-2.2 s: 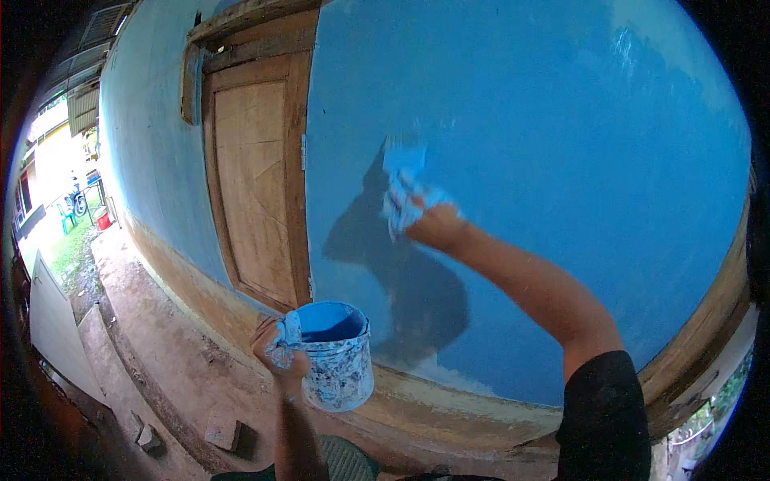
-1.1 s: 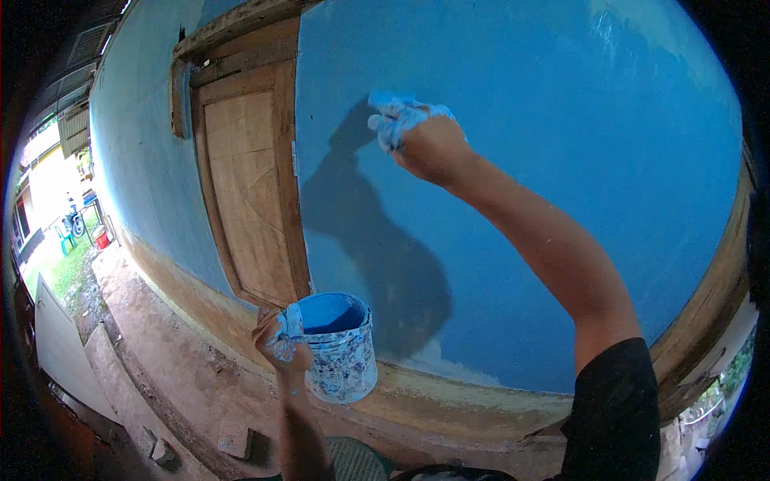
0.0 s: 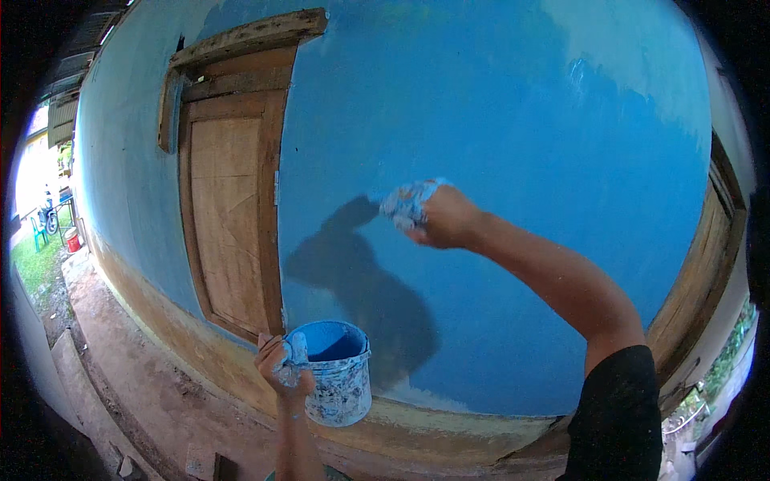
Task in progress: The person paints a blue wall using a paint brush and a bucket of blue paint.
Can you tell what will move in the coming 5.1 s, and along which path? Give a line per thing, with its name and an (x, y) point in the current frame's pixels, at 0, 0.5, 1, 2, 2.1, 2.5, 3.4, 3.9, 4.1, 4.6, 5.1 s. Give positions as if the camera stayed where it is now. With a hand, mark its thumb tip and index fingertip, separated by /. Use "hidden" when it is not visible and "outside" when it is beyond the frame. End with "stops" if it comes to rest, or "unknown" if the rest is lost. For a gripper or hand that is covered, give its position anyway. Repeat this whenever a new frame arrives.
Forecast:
paint-stained bucket: (332, 370) (333, 371) (331, 369) outside outside outside (299, 287) (250, 321) (251, 347) (240, 385) (255, 389)
blue paint brush: (395, 207) (384, 186) (366, 259) (357, 81) (354, 48) outside (427, 259) (381, 318) (387, 327) (405, 368) (413, 339)
left hand: (294, 349)/(292, 356) (308, 342)/(302, 350) (304, 366)/(293, 361) unknown
right hand: (405, 223)/(391, 210) (397, 220)/(383, 203) (372, 269)/(366, 263) (434, 87)/(407, 84) (431, 55)/(413, 56) outside (511, 238)/(473, 272) (379, 332)/(375, 344) (375, 333)/(376, 342) (393, 380)/(392, 381) (402, 358)/(399, 352)

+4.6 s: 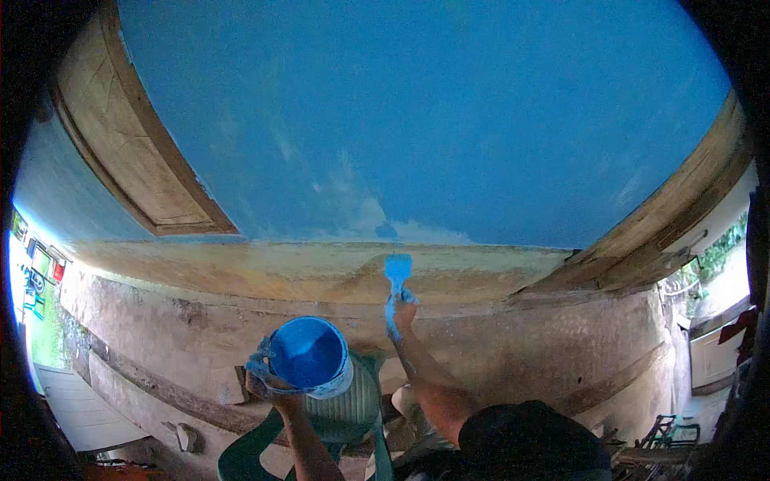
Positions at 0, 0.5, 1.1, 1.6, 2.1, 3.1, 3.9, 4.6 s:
paint-stained bucket: (310, 357) (328, 362) (348, 343) (366, 341) (383, 338) (385, 336) (395, 332) (385, 332)
blue paint brush: (397, 278) (403, 271) (428, 265) (434, 267) (443, 267) (457, 266) (448, 262) (427, 256)
left hand: (275, 364)/(257, 354) (280, 366)/(280, 357) (304, 343)/(306, 335) (328, 338)/(325, 333) (343, 333)/(345, 326) (351, 332)/(337, 326) (359, 328)/(363, 324) (353, 332)/(342, 322)
right hand: (390, 290)/(389, 290) (398, 287)/(395, 283) (421, 278)/(419, 279) (427, 280)/(424, 283) (441, 273)/(436, 275) (455, 280)/(452, 281) (450, 278)/(448, 280) (429, 284)/(431, 277)

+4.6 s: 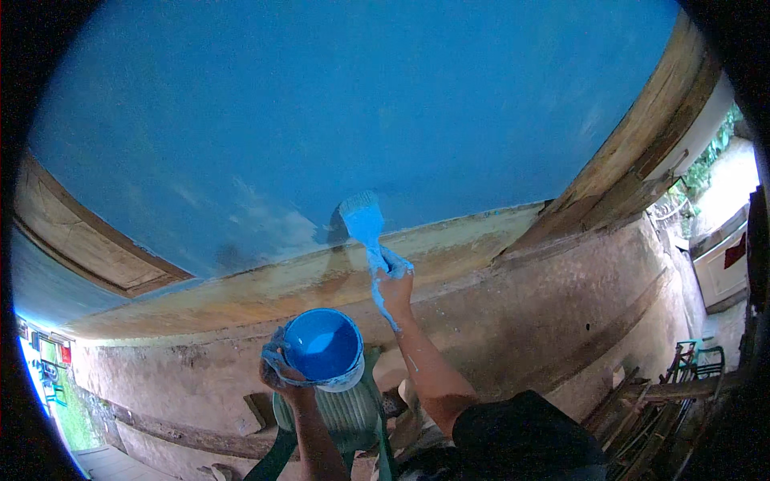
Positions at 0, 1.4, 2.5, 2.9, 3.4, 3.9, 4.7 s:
paint-stained bucket: (324, 349) (319, 346) (325, 340) (315, 348) (315, 348) (315, 340) (285, 364)
blue paint brush: (368, 233) (371, 242) (383, 256) (398, 254) (439, 247) (350, 278) (366, 262)
left hand: (278, 358)/(267, 346) (268, 353)/(271, 341) (272, 342)/(280, 337) (275, 354)/(266, 344) (276, 351)/(275, 342) (256, 360)/(257, 341) (251, 379)/(239, 378)
right hand: (380, 268)/(382, 258) (375, 267)/(377, 261) (382, 275)/(383, 276) (392, 272)/(392, 279) (442, 261)/(439, 265) (370, 294)/(369, 293) (362, 279)/(362, 276)

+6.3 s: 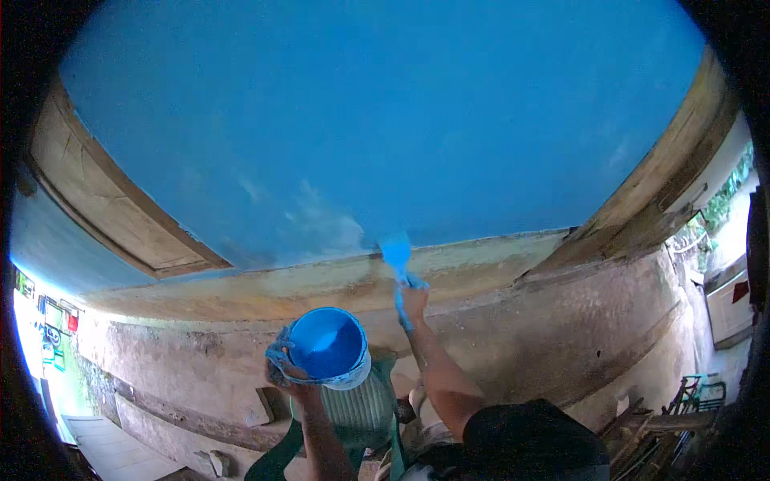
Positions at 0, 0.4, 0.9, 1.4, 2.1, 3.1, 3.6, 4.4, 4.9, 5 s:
paint-stained bucket: (330, 348) (335, 348) (329, 354) (329, 354) (284, 377) (254, 418) (263, 412) (270, 407) (290, 382) (296, 381)
blue paint brush: (398, 263) (401, 248) (412, 218) (454, 253) (279, 400) (271, 394) (289, 385) (299, 379) (309, 315) (298, 256)
left hand: (292, 353)/(284, 349) (281, 352)/(292, 346) (268, 364)/(285, 352) (267, 371)/(287, 359) (237, 406)/(241, 387) (219, 443)/(225, 430) (221, 431)/(230, 417) (234, 426)/(243, 416) (244, 397)/(254, 387) (246, 393)/(257, 383)
right hand: (396, 283)/(400, 280) (414, 283)/(418, 279) (421, 248)/(421, 240) (452, 256)/(452, 264) (315, 393)/(308, 363) (290, 395)/(291, 380) (313, 387)/(318, 383) (335, 377)/(325, 372) (332, 331)/(339, 333) (318, 275)/(319, 281)

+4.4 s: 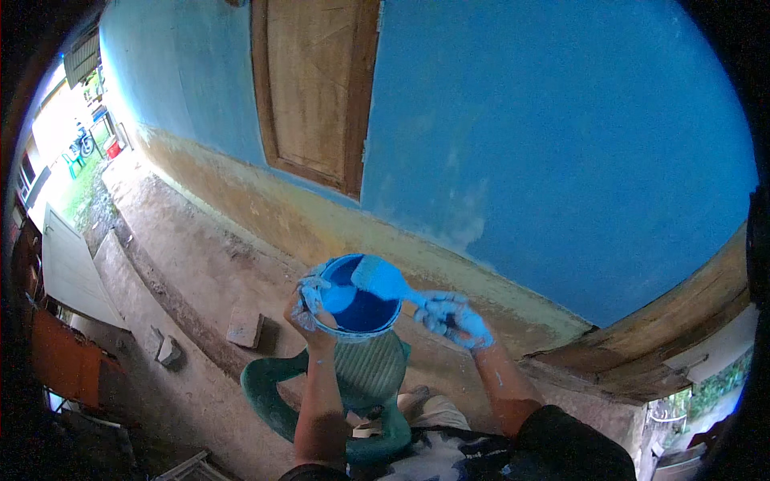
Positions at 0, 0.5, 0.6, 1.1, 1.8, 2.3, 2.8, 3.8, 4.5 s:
paint-stained bucket: (357, 297) (395, 285) (400, 287) (382, 291) (376, 289) (380, 291) (381, 294) (397, 283) (408, 278)
blue paint brush: (399, 289) (437, 250) (460, 209) (440, 229) (451, 194) (473, 212) (465, 237) (459, 278) (458, 267)
left hand: (312, 293)/(320, 293) (351, 273)/(358, 274) (356, 271)/(364, 272) (341, 282)/(342, 282) (347, 275)/(339, 278) (356, 279)/(346, 281) (353, 280)/(346, 283) (359, 273)/(359, 271) (379, 272)/(364, 264)
right hand: (434, 298)/(421, 295) (450, 268)/(444, 276) (466, 228)/(460, 232) (428, 242)/(429, 246) (444, 218)/(437, 226) (466, 221)/(461, 233) (455, 249)/(455, 256) (452, 273)/(448, 277) (451, 269)/(446, 274)

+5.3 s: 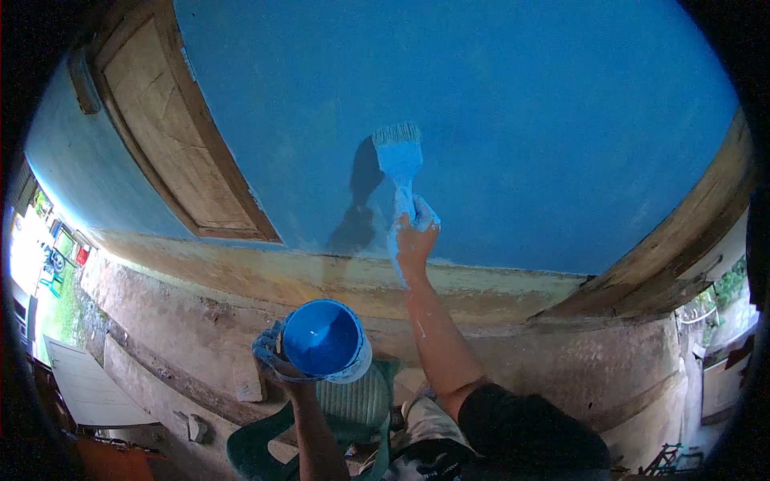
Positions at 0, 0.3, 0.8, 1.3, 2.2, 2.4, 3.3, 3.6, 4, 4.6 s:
paint-stained bucket: (327, 342) (330, 336) (316, 335) (277, 339) (257, 361) (253, 361) (296, 346) (298, 339) (332, 316) (341, 313)
blue paint brush: (402, 172) (423, 265) (370, 222) (340, 243) (264, 327) (278, 326) (338, 317) (336, 331) (367, 296) (381, 276)
left hand: (286, 345)/(280, 339) (278, 338)/(277, 333) (263, 345)/(269, 335) (234, 364)/(239, 345) (219, 388)/(228, 364) (219, 390)/(227, 365) (258, 354)/(265, 342) (263, 345)/(271, 336) (293, 316)/(297, 314) (300, 310)/(301, 311)
right hand: (399, 221)/(406, 213) (414, 284)/(418, 285) (378, 250)/(381, 260) (375, 261)/(376, 249) (291, 346)/(292, 339) (312, 325)/(318, 311) (362, 326)/(360, 333) (357, 342)/(359, 340) (381, 312)/(380, 320) (392, 293)/(387, 297)

